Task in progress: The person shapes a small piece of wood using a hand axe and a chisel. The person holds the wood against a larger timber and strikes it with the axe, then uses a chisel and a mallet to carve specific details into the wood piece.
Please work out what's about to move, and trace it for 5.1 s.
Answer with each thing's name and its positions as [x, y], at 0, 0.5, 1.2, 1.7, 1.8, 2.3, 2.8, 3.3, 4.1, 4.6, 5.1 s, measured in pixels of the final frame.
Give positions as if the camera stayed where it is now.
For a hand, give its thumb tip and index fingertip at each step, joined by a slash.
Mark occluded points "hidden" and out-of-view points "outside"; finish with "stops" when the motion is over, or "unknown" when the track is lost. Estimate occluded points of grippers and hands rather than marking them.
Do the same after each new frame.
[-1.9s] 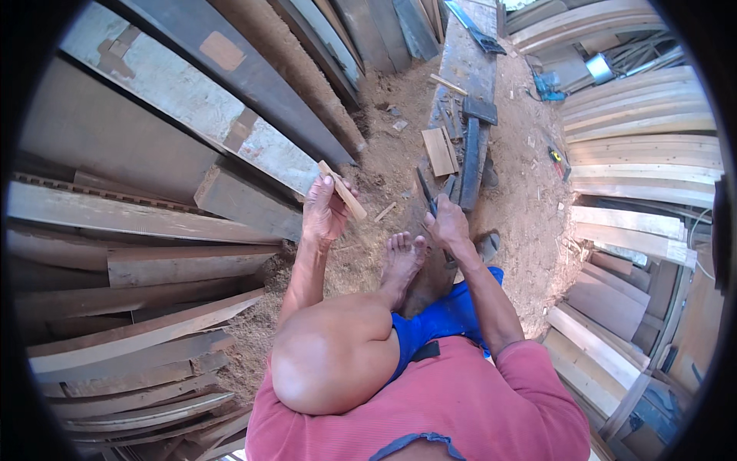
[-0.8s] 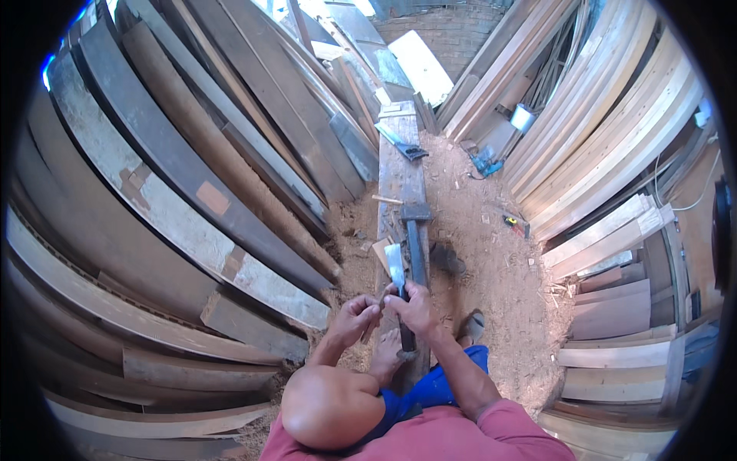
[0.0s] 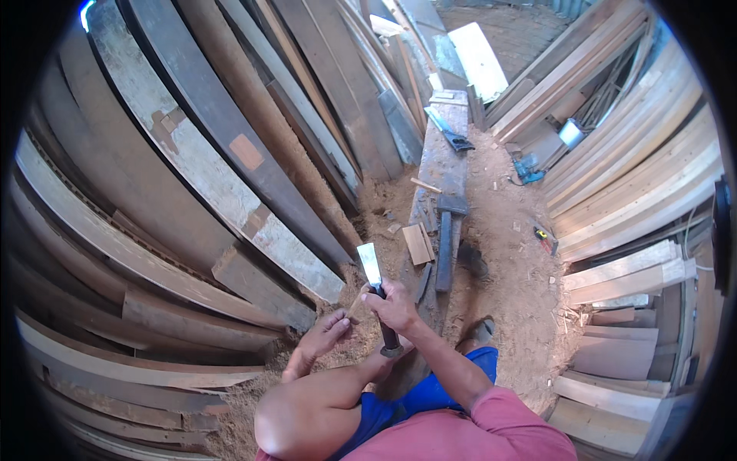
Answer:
small wooden stick being whittled: [349, 312] [238, 284] [353, 297] [360, 385] [347, 369] [388, 334] [370, 315] [375, 351] [371, 341] [369, 298] [369, 324]
dark-handled wide chisel: [380, 298] [408, 336] [346, 391] [410, 401] [434, 389] [412, 350] [361, 393] [404, 349] [378, 391] [356, 383] [373, 389]
left hand: [348, 320]/[356, 324] [235, 299]/[255, 307] [340, 305]/[356, 310] [340, 363]/[351, 378] [337, 368]/[347, 386] [374, 341]/[386, 357] [352, 330]/[371, 337] [363, 346]/[379, 368] [363, 351]/[366, 356] [354, 311]/[370, 313] [354, 348]/[360, 357]
right hand: [364, 296]/[366, 295] [412, 314]/[401, 302] [343, 360]/[333, 358] [422, 373]/[411, 371] [444, 366]/[435, 359] [408, 322]/[400, 317] [357, 364]/[350, 365] [389, 327]/[388, 316] [385, 359]/[376, 363] [356, 346]/[348, 349] [371, 358]/[364, 363]

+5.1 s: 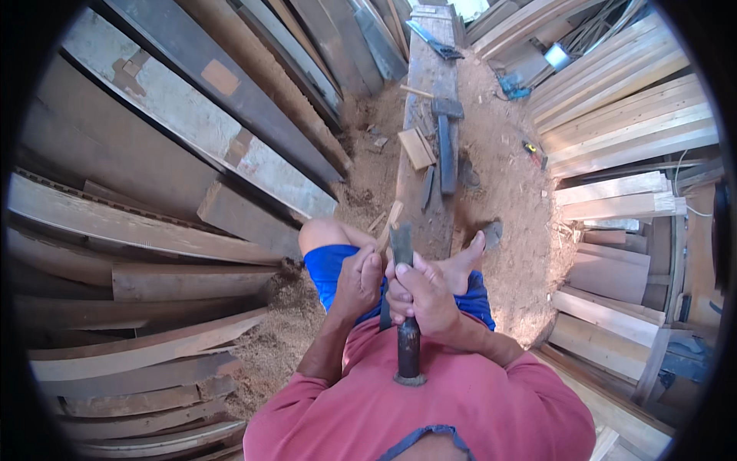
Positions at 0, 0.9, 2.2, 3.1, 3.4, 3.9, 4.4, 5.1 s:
small wooden stick being whittled: [387, 230] [383, 203] [385, 211] [385, 254] [406, 244] [382, 211] [372, 281] [377, 219]
dark-handled wide chisel: [407, 302] [387, 304] [409, 278] [449, 260] [444, 244] [385, 302] [444, 302] [388, 315]
left hand: [376, 259]/[381, 271] [363, 207]/[383, 214] [375, 216]/[391, 230] [386, 270]/[388, 277] [404, 255]/[406, 256] [360, 211]/[377, 224] [363, 280]/[373, 298] [358, 230]/[373, 240]
right hand: [400, 266]/[392, 273] [376, 262]/[368, 269] [410, 234]/[398, 232] [443, 225]/[438, 224] [424, 217]/[427, 216] [384, 252]/[374, 253] [456, 260]/[444, 258] [377, 271]/[367, 279]

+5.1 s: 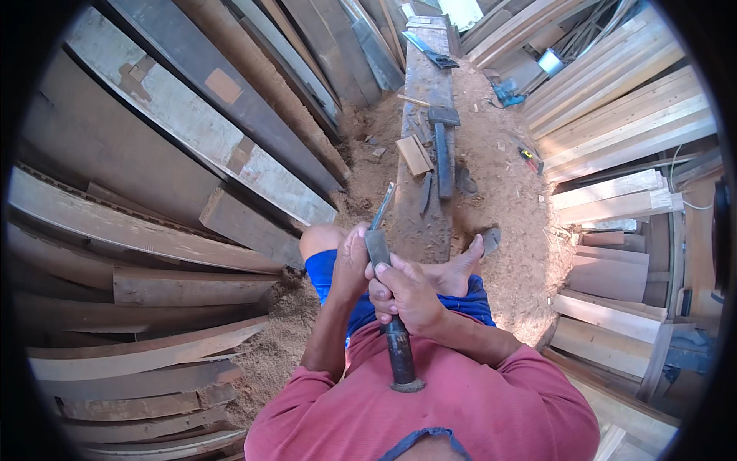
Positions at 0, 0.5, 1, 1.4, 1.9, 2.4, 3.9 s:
small wooden stick being whittled: [379, 217] [375, 268] [375, 204] [380, 229] [375, 223] [378, 235] [403, 246]
dark-handled wide chisel: [391, 309] [440, 282] [390, 301] [402, 301] [415, 268] [402, 302] [435, 245]
left hand: [360, 227]/[375, 237] [368, 271]/[377, 283] [354, 207]/[373, 214] [372, 239]/[378, 255] [366, 227]/[384, 235] [368, 253]/[380, 268] [392, 252]/[406, 262]
right hand: [379, 266]/[370, 274] [445, 244]/[433, 241] [379, 255]/[370, 260] [396, 259]/[389, 268] [419, 223]/[409, 219] [392, 262]/[384, 271] [415, 218]/[411, 220]

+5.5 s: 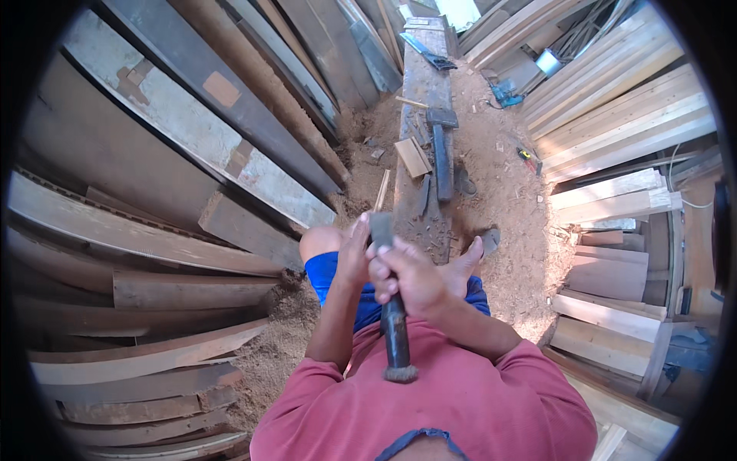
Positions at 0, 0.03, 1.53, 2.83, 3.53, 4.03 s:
small wooden stick being whittled: [378, 205] [378, 208] [380, 226] hidden [396, 315] [409, 248]
dark-handled wide chisel: [390, 296] [387, 300] [400, 309] [396, 308] [484, 292] [439, 241]
left hand: [360, 220]/[380, 232] [360, 219]/[379, 231] [373, 240]/[390, 251] [369, 234]/[383, 238] [392, 319]/[390, 325] [395, 243]/[414, 267]
right hand: [384, 248]/[377, 252] [378, 254]/[370, 258] [389, 274]/[381, 284] [384, 265]/[375, 270] [465, 242]/[449, 246] [422, 215]/[414, 214]

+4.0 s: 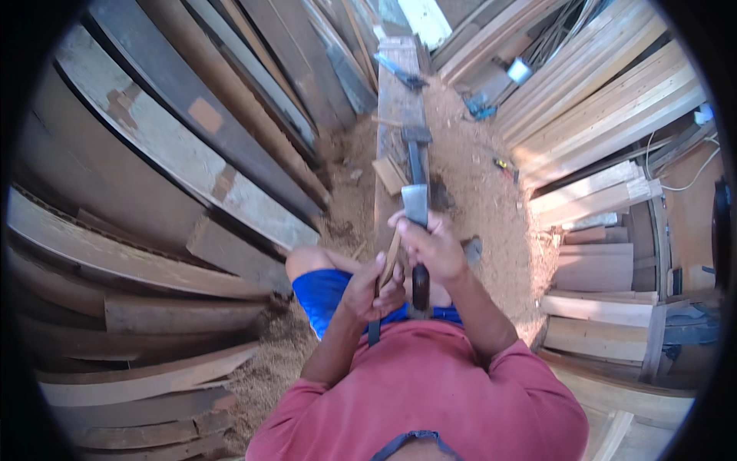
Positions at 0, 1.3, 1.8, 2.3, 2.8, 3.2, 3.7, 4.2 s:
small wooden stick being whittled: [390, 258] [358, 281] [368, 230] [369, 238] [357, 218] [386, 294] [360, 226] [361, 250]
dark-handled wide chisel: [419, 249] [418, 294] [380, 318] [392, 315] [374, 308] [422, 296] [376, 312] [390, 313]
left hand: [377, 254]/[397, 276] [349, 285]/[362, 302] [349, 242]/[363, 260] [355, 259]/[368, 274] [337, 228]/[357, 234] [377, 293]/[379, 301] [345, 237]/[356, 251] [352, 268]/[370, 279]
right hand: [401, 225]/[393, 225] [424, 253]/[411, 254] [367, 277]/[360, 286] [389, 271]/[379, 281] [360, 263]/[352, 269] [426, 264]/[414, 269] [359, 269]/[353, 279] [379, 273]/[370, 282]

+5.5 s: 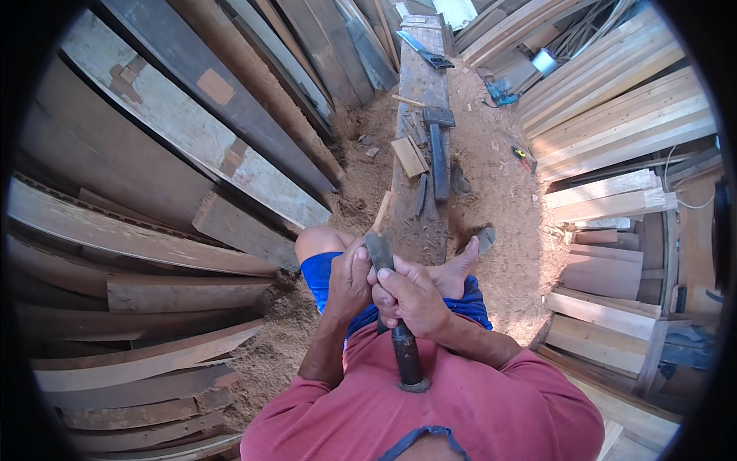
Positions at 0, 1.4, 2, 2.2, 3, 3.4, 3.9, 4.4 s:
small wooden stick being whittled: [378, 224] [369, 250] [382, 311] [377, 271] [387, 255] [382, 233] [380, 228] [391, 272]
dark-handled wide chisel: [397, 311] [414, 285] [459, 308] [445, 272] [439, 270] [430, 257] [398, 311] [441, 262]
left hand: [361, 244]/[378, 244] [356, 253]/[376, 265] [371, 317]/[373, 323] [372, 281]/[380, 289] [377, 251]/[394, 266] [368, 230]/[389, 244] [368, 235]/[383, 251] [376, 271]/[392, 295]
right hand: [383, 270]/[373, 279] [415, 232]/[404, 236] [467, 261]/[453, 267] [438, 238]/[431, 243] [425, 244]/[419, 238] [436, 222]/[424, 216] [386, 278]/[379, 283] [431, 236]/[421, 228]

